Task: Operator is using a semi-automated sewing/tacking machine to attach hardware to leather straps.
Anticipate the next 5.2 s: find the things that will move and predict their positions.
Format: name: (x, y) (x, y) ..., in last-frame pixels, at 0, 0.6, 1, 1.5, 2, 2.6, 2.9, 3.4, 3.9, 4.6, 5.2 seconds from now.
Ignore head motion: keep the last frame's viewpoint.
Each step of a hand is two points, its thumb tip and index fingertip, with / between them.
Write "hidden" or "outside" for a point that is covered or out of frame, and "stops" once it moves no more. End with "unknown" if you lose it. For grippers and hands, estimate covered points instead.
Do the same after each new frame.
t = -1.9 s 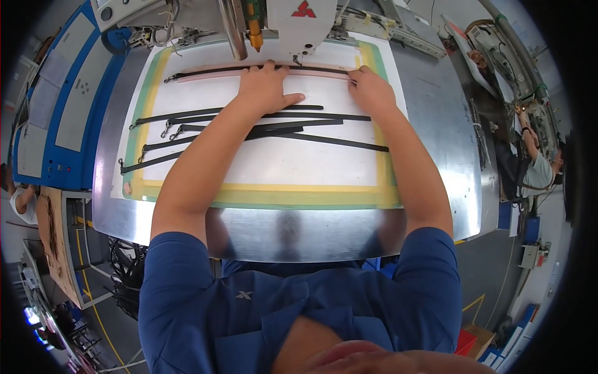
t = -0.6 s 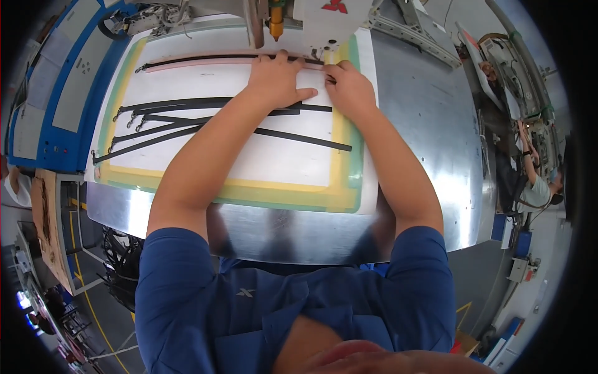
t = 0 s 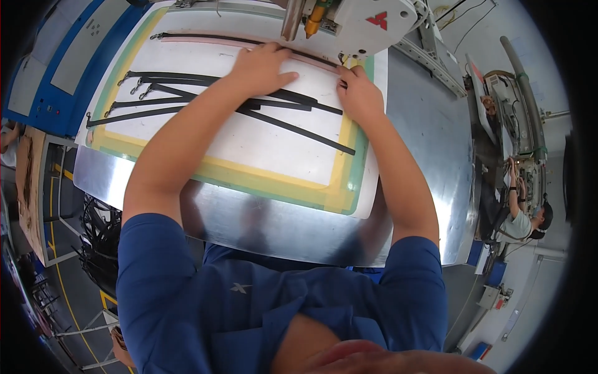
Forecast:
black leather strap with metal snap hook: (250, 41) (257, 43) (254, 41) (257, 40) (257, 41) (284, 54) (310, 60) (334, 66) (332, 65) (327, 62) (327, 63)
small black thread snips: (343, 84) (356, 77) (350, 68) (354, 75) (356, 78) (374, 86) (345, 74) (292, 57) (288, 57) (278, 64) (273, 64)
left hand: (293, 78)/(289, 54) (246, 66)/(236, 38) (248, 65)/(238, 38) (251, 61)/(240, 37) (249, 67)/(240, 45) (128, 124)/(126, 93) (182, 125)/(180, 86) (263, 76)/(266, 46) (238, 61)/(239, 42) (248, 69)/(250, 46) (246, 71)/(248, 46)
right hand: (341, 84)/(339, 71) (350, 79)/(353, 67) (351, 73)/(353, 63) (349, 77)/(353, 70) (354, 78)/(355, 71) (367, 78)/(370, 78) (343, 58)/(349, 59) (289, 56)/(289, 51) (281, 59)/(290, 54) (276, 63)/(275, 56) (275, 63)/(275, 58)

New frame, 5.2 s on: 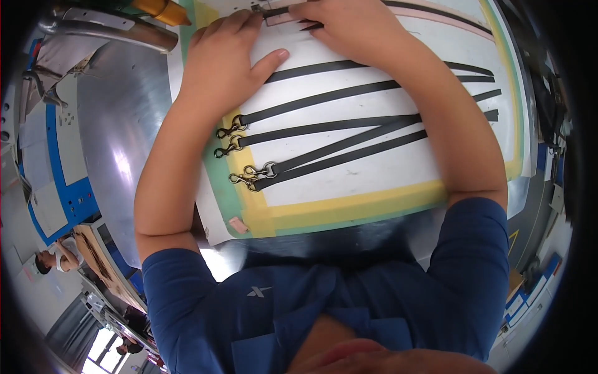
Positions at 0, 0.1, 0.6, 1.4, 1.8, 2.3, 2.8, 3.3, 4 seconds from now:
black leather strap with metal snap hook: (392, 4) (396, 5) (391, 3) (400, 4) (403, 3) outside outside outside (288, 6)
small black thread snips: (313, 26) (313, 25) (317, 24) (326, 17) (335, 17) (324, 16) (366, 12) (337, 13) (377, 16)
left hand: (279, 52)/(258, 16) (279, 52)/(257, 16) (287, 49)/(262, 13) (290, 43)/(259, 16) (284, 43)/(259, 14) (293, 39)/(263, 14) (295, 44)/(264, 9) (295, 45)/(264, 10) (308, 49)/(275, 14)
right hand: (315, 24)/(309, 16) (317, 25)/(310, 17) (321, 24)/(313, 15) (330, 19)/(310, 8) (342, 20)/(325, 6) (333, 18)/(320, 9) (373, 16)/outside (345, 16)/(332, 5) (386, 16)/(369, 6)

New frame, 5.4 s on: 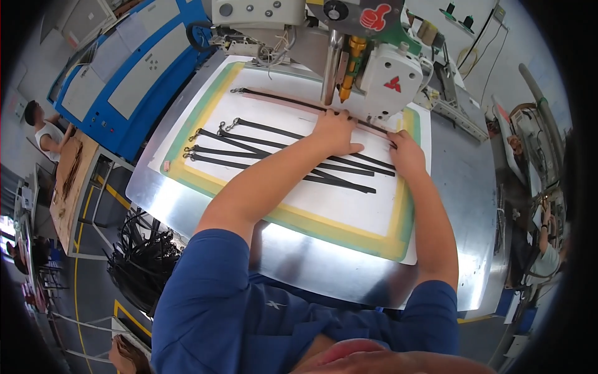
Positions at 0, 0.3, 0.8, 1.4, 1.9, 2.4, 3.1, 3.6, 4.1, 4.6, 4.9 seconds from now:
black leather strap with metal snap hook: (316, 107) (310, 105) (299, 103) (299, 102) (298, 102) (304, 105) (299, 101) (291, 101) (278, 123) (258, 165) (265, 174)
small black thread snips: (393, 145) (389, 143) (382, 144) (381, 142) (382, 143) (385, 145) (385, 143) (382, 143) (380, 145) (357, 133) (355, 130)
left hand: (359, 148)/(352, 122) (358, 149)/(351, 122) (355, 148)/(347, 121) (338, 138)/(334, 118) (295, 119)/(287, 100) (240, 84)/(227, 82) (237, 101)/(233, 92) (228, 92)/(217, 86) (192, 118)/(181, 133) (167, 190)/(161, 207) (169, 193)/(162, 210)
right hand: (394, 149)/(390, 136) (388, 146)/(384, 134) (382, 148)/(379, 135) (382, 146)/(376, 131) (381, 146)/(375, 134) (383, 146)/(384, 139) (382, 146)/(383, 139) (381, 147)/(383, 140) (377, 149)/(383, 135) (366, 142)/(362, 133) (357, 138)/(354, 129)

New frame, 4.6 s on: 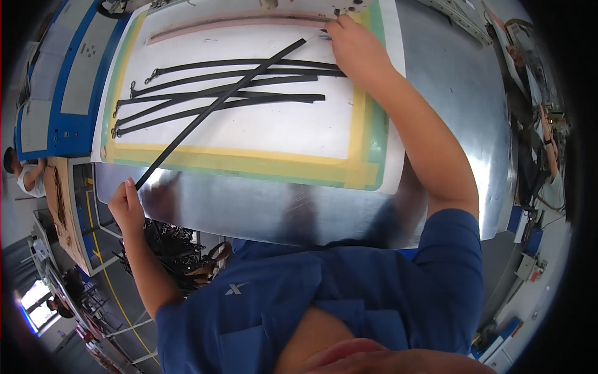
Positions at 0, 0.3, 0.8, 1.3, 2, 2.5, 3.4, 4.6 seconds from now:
black leather strap with metal snap hook: (215, 105) (225, 112) (312, 69) (553, 258) (453, 249) hidden hidden hidden
black leather strap with metal snap hook: (245, 62) (245, 62) (245, 62) (245, 62) (245, 62) (245, 62) (381, 79) (386, 37)
small black thread snips: (325, 35) (322, 32) (476, 60) hidden (476, 288) (492, 264) (346, 75) (344, 31)
left hand: (126, 178)/(129, 197) (129, 180)/(131, 199) (149, 131)/(152, 135) (181, 98)/(184, 81) (190, 95)/(195, 85) (196, 109)/(199, 102) (235, 95)/(239, 72) (294, 30)/(297, 16)
right hand: (340, 44)/(332, 34) (326, 41)/(321, 30) (458, 66)/(448, 55) unknown

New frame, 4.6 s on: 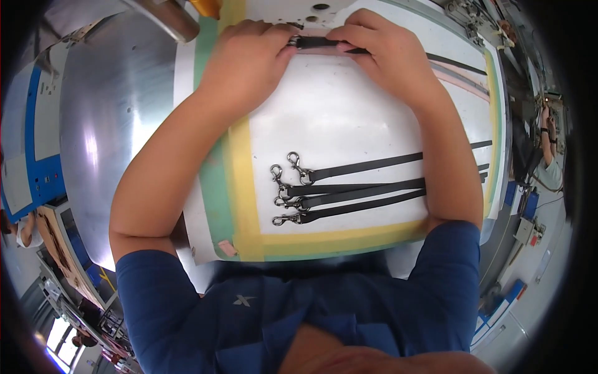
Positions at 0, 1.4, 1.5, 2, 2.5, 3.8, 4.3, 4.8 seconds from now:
small black thread snips: (357, 50) (334, 56) (331, 55) (324, 19) (430, 62) (491, 103) (340, 56) (324, 65)
left hand: (290, 52)/(292, 30) (260, 52)/(289, 38) (260, 52)/(290, 38) (268, 54)/(287, 41) (248, 50)/(280, 31) (257, 54)/(284, 32) (271, 58)/(279, 36) (279, 67)/(280, 47)
right hand: (348, 51)/(333, 39) (339, 47)/(316, 42) (335, 49)/(316, 41) (312, 30)/(321, 17) (411, 53)/(429, 48) (486, 99)/(487, 89) (339, 58)/(335, 45) (326, 65)/(322, 51)

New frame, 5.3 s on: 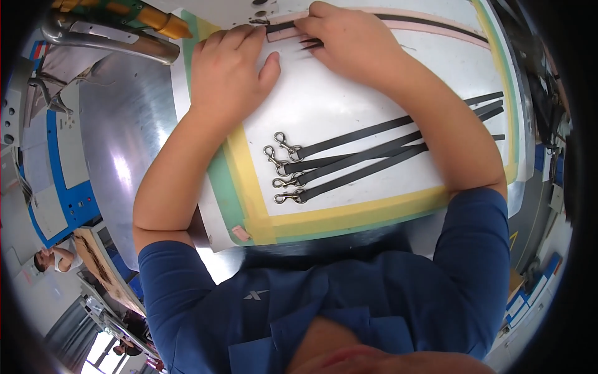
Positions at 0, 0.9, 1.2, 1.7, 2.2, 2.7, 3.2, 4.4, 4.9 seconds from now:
small black thread snips: (312, 43) (311, 45) (313, 47) (314, 47) (312, 44) (314, 40) (340, 34) (404, 32) (415, 33)
left hand: (271, 57)/(261, 31) (274, 57)/(262, 30) (275, 59)/(262, 31) (278, 57)/(264, 32) (285, 56)/(270, 32) (286, 55)/(275, 29) (298, 50)/(277, 25) (366, 48)/(337, 16) (396, 56)/(365, 18)
right hand: (317, 45)/(314, 35) (320, 45)/(315, 34) (320, 47)/(313, 34) (318, 46)/(314, 34) (316, 46)/(314, 33) (319, 41)/(312, 29) (349, 39)/(344, 25) (411, 41)/(403, 22) (420, 40)/(410, 22)

